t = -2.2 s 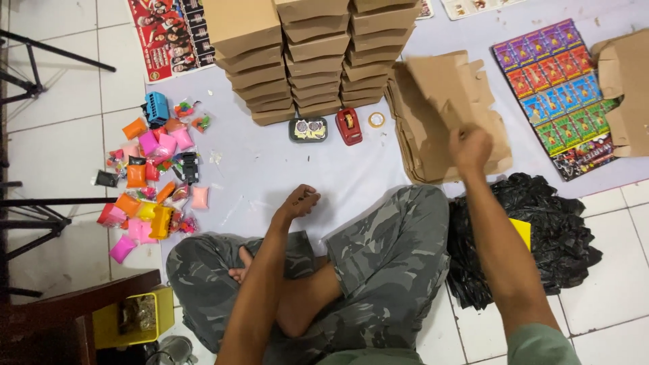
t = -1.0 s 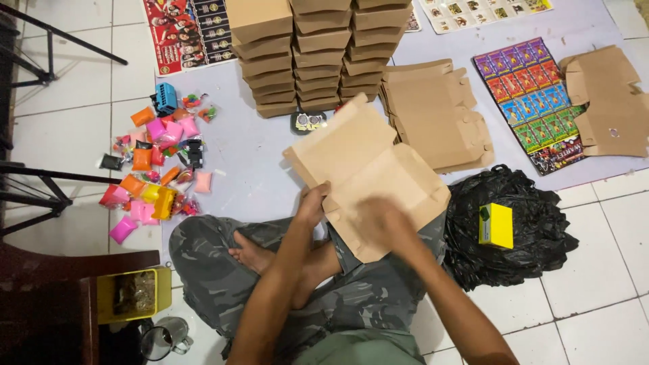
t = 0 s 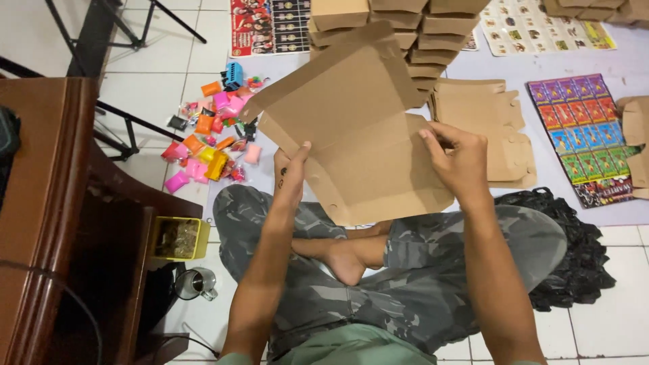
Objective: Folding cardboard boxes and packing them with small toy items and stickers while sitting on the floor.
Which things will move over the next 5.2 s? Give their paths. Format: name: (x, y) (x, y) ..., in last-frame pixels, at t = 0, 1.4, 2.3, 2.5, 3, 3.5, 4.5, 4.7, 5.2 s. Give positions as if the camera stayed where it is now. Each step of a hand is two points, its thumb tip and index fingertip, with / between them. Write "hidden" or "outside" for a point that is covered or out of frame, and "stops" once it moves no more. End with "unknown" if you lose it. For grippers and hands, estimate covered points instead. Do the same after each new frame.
brown cardboard box blank: (350, 132) (329, 150) (338, 146) (334, 145) (339, 144) (339, 144) (361, 167) (365, 168) (367, 168)
left hand: (306, 143)/(300, 138) (286, 156)/(288, 137) (292, 155)/(296, 144) (289, 153)/(294, 142) (290, 154)/(294, 139) (285, 155)/(285, 140) (319, 169)/(331, 148) (317, 176)/(333, 156) (328, 175)/(338, 164)
right hand: (424, 134)/(422, 125) (357, 83)/(354, 82) (357, 81)/(356, 80) (365, 95)/(359, 76) (363, 80)/(361, 76) (446, 99)/(448, 66) (341, 118)/(344, 75) (345, 107)/(342, 95) (361, 108)/(355, 106)

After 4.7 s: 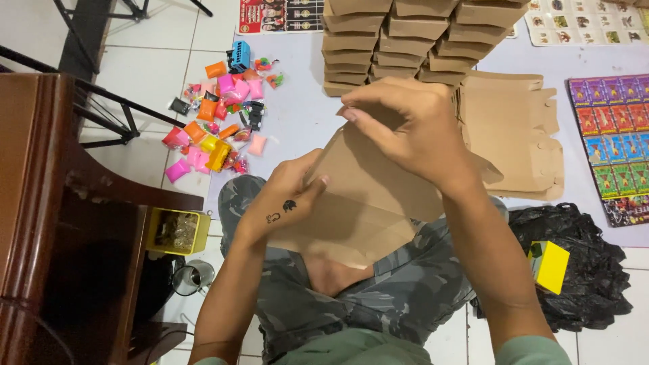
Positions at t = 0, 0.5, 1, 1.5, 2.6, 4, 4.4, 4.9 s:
brown cardboard box blank: (370, 182) (372, 184) (373, 185) (374, 185) (346, 143) (365, 152) (365, 180) (365, 172)
left hand: (317, 185)/(336, 162) (328, 187)/(342, 173) (329, 180)/(346, 171) (333, 179)/(345, 177) (278, 159)/(279, 145) (375, 155)/(370, 162) (366, 155)/(366, 151) (379, 166)/(377, 154)
right hand: (351, 114)/(348, 100) (370, 115)/(363, 112) (377, 121)/(369, 116) (373, 119)/(369, 117) (512, 107)/(514, 69) (401, 151)/(397, 153) (388, 154)/(392, 155) (389, 150)/(394, 156)

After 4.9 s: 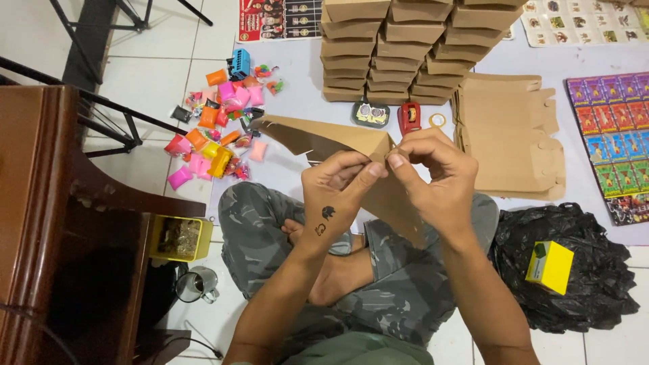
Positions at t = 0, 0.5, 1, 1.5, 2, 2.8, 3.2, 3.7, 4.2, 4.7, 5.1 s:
brown cardboard box blank: (365, 172) (374, 191) (367, 181) (361, 178) (345, 159) (333, 174) (326, 194) (325, 194) (340, 158) (389, 197) (385, 181)
left hand: (379, 166)/(376, 155) (386, 169)/(381, 169) (389, 175)/(383, 172) (395, 179)/(384, 173) (385, 172)/(390, 159) (376, 181)/(390, 173) (382, 176)/(388, 179) (390, 170)/(389, 178) (398, 198)/(426, 159) (347, 260)/(368, 257) (335, 199)/(297, 155)
right hand: (388, 151)/(393, 157) (393, 156)/(396, 165) (400, 164)/(401, 163) (393, 166)/(394, 167) (401, 165)/(395, 163) (390, 178)/(388, 173) (392, 178)/(393, 174) (400, 177)/(401, 172) (423, 160)/(437, 155) (475, 136)/(499, 108) (487, 128)/(485, 105)

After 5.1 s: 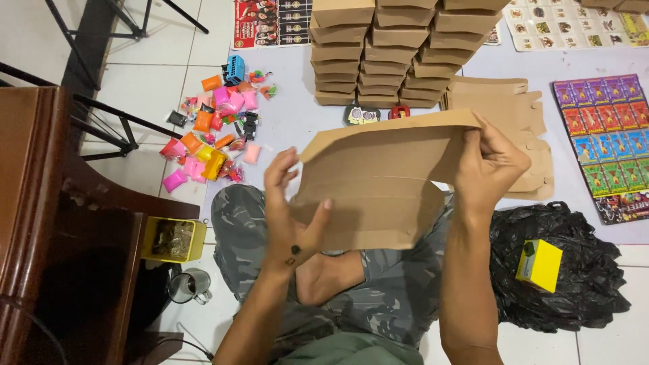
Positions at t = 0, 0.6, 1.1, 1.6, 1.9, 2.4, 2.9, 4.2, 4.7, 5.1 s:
brown cardboard box blank: (377, 180) (362, 184) (334, 198) (354, 271) (383, 324) outside (430, 250) (381, 125) (384, 123) (388, 121)
left hand: (328, 195)/(292, 152) (295, 194)/(290, 176) (306, 205)/(319, 204) (329, 275)/(326, 268) (323, 349)/(323, 336) outside (401, 267)/(399, 254) (368, 136)/(366, 127) (379, 142)/(374, 127) (381, 144)/(375, 128)
right hand: (473, 128)/(471, 106) (442, 126)/(466, 85) (371, 196)/(358, 181) (388, 241)/(379, 247) (389, 335)/(386, 328) outside (421, 243)/(424, 243) (377, 139)/(370, 130) (385, 137)/(371, 132) (380, 135)/(377, 132)

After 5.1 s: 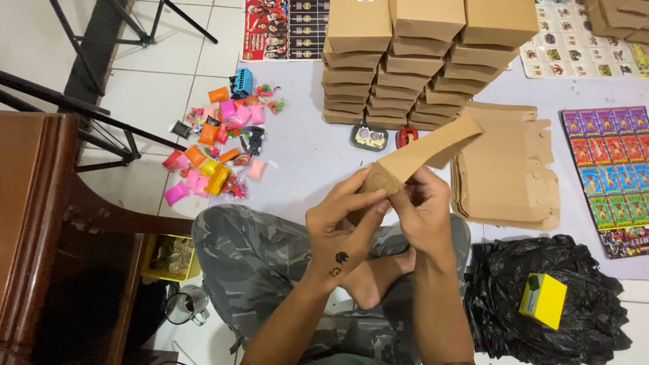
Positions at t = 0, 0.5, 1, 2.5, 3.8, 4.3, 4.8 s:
brown cardboard box blank: (398, 174) (398, 165) (368, 170) (334, 159) (297, 185) (302, 181) (297, 156)
left hand: (390, 203)/(385, 188) (384, 190)/(390, 189) (347, 206)/(347, 214) (274, 176)/(270, 156) (350, 186)/(329, 169) (367, 203)/(331, 179) (346, 191)/(322, 169)
right hand: (388, 184)/(384, 179) (385, 175)/(379, 197) (352, 178)/(357, 197) (432, 168)/(437, 137) (368, 185)/(369, 185) (378, 198)/(374, 196) (364, 205)/(364, 206)

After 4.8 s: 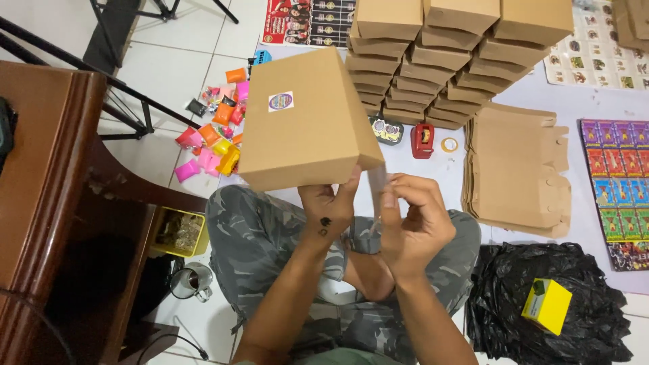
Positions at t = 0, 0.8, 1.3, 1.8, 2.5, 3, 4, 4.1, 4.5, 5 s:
brown cardboard box blank: (319, 132) (337, 175) (332, 189) (341, 153) (352, 164) (358, 171) (344, 177) (344, 177) (344, 176) (342, 185)
left hand: (364, 173)/(342, 149) (355, 184)/(356, 170) (350, 187)/(358, 173) (325, 146)/(344, 133) (373, 169)/(365, 139) (365, 168)/(356, 119) (342, 181)/(367, 168) (346, 177)/(371, 166) (348, 180)/(371, 169) (376, 170)/(371, 168)
right hand: (386, 185)/(385, 186) (402, 168)/(402, 172) (401, 169)/(402, 173) (372, 196)/(406, 158) (436, 166)/(434, 144) (431, 194)/(423, 160) (448, 235)/(434, 212) (430, 205)/(427, 178) (408, 188)/(404, 168) (405, 186)/(402, 173)

